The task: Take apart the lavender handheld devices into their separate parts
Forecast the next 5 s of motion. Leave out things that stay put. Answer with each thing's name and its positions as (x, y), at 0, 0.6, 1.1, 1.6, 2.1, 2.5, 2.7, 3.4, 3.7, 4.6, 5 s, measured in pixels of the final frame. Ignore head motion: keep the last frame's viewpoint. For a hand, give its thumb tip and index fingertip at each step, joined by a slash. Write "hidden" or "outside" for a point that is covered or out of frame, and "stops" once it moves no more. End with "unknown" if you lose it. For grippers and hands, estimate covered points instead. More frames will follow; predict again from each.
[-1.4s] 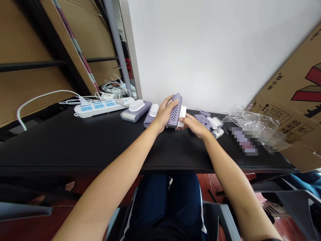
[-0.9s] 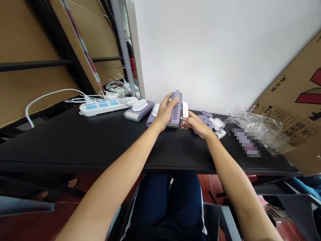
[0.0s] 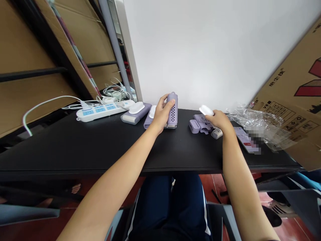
lavender perforated casing: (172, 110) (181, 106) (194, 100) (217, 108) (189, 117) (185, 119) (185, 119) (184, 117) (185, 116) (190, 119) (190, 119)
lavender device with white brush: (172, 125) (172, 125) (172, 125) (172, 125) (172, 125) (172, 125) (172, 125) (172, 125) (169, 114) (174, 109) (181, 107)
left hand: (174, 99)/(171, 95) (176, 98)/(170, 102) (178, 106)/(176, 101) (174, 106)/(175, 104) (174, 117)/(173, 110) (175, 118)/(173, 110) (177, 120)/(174, 110) (177, 121)/(174, 110) (178, 123)/(175, 110) (177, 111)/(171, 103) (170, 103)/(175, 104)
right hand: (206, 117)/(208, 117) (197, 106)/(194, 107) (198, 106)/(203, 99) (222, 104)/(229, 102) (196, 113)/(201, 112) (190, 119)/(190, 117) (190, 122)/(190, 117) (185, 123)/(185, 119) (182, 124)/(184, 118) (193, 112)/(192, 113) (195, 111)/(195, 108)

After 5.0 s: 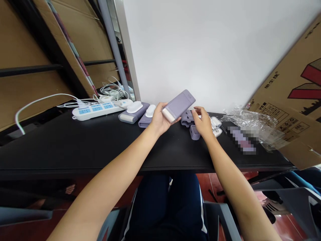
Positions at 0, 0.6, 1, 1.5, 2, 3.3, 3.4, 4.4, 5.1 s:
lavender device with white brush: (179, 106) (186, 110) (194, 110) (220, 106) (221, 107) (210, 110) (210, 109) (213, 108) (213, 107)
left hand: (168, 103)/(173, 104) (174, 104)/(177, 104) (192, 123)/(187, 102) (188, 121)/(182, 103) (188, 121)/(186, 109) (191, 121)/(190, 109) (192, 122)/(190, 111) (192, 126)/(191, 112) (193, 123)/(191, 109)
right hand: (193, 111)/(193, 108) (201, 103)/(196, 107) (200, 105)/(203, 104) (230, 102)/(223, 103) (226, 102)/(224, 104) (210, 103)/(210, 102) (210, 103)/(210, 102) (208, 104)/(210, 102) (216, 102)/(214, 103)

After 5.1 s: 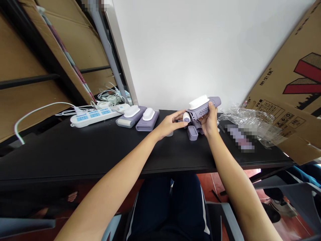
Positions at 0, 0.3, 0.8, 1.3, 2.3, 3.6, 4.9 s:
clear plastic cap: (170, 134) (170, 134) (170, 134) (170, 130) (172, 124) (175, 117) (185, 131)
small white roller: (187, 117) (187, 117) (187, 117) (182, 128) (185, 132) stops
left hand: (189, 124)/(187, 110) (189, 123)/(187, 111) (187, 124)/(185, 113) (182, 134)/(181, 124) (173, 132)/(175, 118) (181, 123)/(177, 112) (189, 138)/(185, 128)
right hand: (211, 102)/(209, 103) (211, 102)/(210, 103) (216, 102)/(213, 104) stops

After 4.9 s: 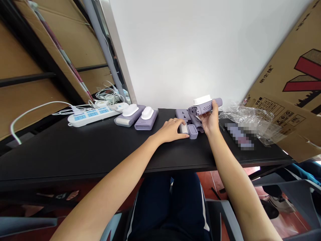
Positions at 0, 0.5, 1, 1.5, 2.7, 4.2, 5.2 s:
lavender device with white brush: (205, 106) (204, 106) (198, 106) (186, 106) (174, 113) (165, 109) (166, 114)
lavender inner holder: hidden hidden hidden hidden (188, 112) (194, 108) (209, 105)
metal coil spring: hidden hidden hidden hidden hidden (186, 108) (194, 103)
left hand: (188, 137)/(184, 127) (186, 125)/(184, 120) (183, 110)/(184, 119) (173, 104)/(174, 110) (161, 98)/(159, 108) (156, 96)/(159, 106) (165, 113)/(163, 116)
right hand: (215, 101)/(210, 102) (214, 100)/(209, 102) (204, 102)/(206, 100) (196, 103)/(196, 105) (185, 110)/(188, 115) (194, 105)/(194, 111) (211, 102)/(208, 107)

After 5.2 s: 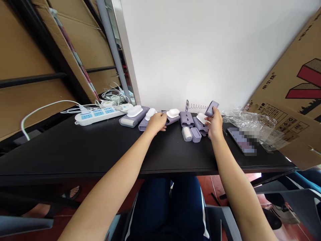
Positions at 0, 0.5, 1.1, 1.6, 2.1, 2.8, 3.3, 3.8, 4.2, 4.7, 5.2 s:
lavender inner holder: (212, 109) (209, 109) (205, 107) (209, 106) (211, 107) (201, 110) (206, 108) (203, 112) (198, 118) (196, 120) (195, 125)
metal coil spring: (198, 106) (194, 107) (188, 109) (191, 105) (195, 105) (188, 111) (182, 110) (182, 110) (187, 120) stops
small lavender plate: (187, 106) (182, 106) (175, 109) (173, 110) (187, 127) (188, 131) stops
left hand: (168, 116)/(167, 118) (180, 117)/(175, 102) (176, 107)/(178, 109) (175, 105)/(176, 111) (190, 134)/(188, 120) (180, 111)/(179, 110) (169, 104)/(169, 110) (177, 112)/(175, 111) (190, 131)/(190, 124) (183, 121)/(184, 121) (173, 123)/(169, 111)
right hand: (214, 106)/(211, 111) (211, 106)/(208, 111) (206, 106)/(204, 108) (208, 106)/(208, 103) (212, 105)/(210, 107) (203, 108)/(201, 113) (210, 105)/(207, 111) (201, 111)/(206, 108) (196, 114)/(200, 112) (194, 118)/(198, 115) (198, 114)/(198, 115)

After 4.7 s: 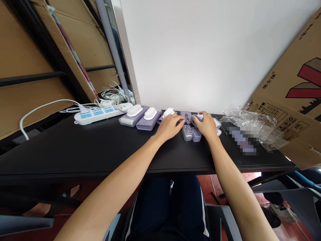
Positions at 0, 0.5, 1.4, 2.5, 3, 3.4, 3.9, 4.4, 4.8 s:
lavender device with white brush: (168, 114) (170, 116) (176, 104) (186, 107) (194, 110) (197, 110) (197, 110) (198, 112) (194, 111)
left hand: (183, 121)/(184, 121) (173, 122)/(169, 110) (166, 102)/(178, 107) (184, 121)/(174, 96) (185, 123)/(186, 104) (186, 124)/(189, 105) (186, 124)/(188, 105) (188, 126)/(191, 108) (185, 125)/(188, 106)
right hand: (194, 117)/(198, 115) (198, 113)/(198, 114) (202, 111)/(201, 110) (189, 116)/(202, 98) (183, 119)/(207, 97) (185, 118)/(206, 98) (186, 118)/(206, 98) (189, 115)/(204, 101) (191, 113)/(202, 102)

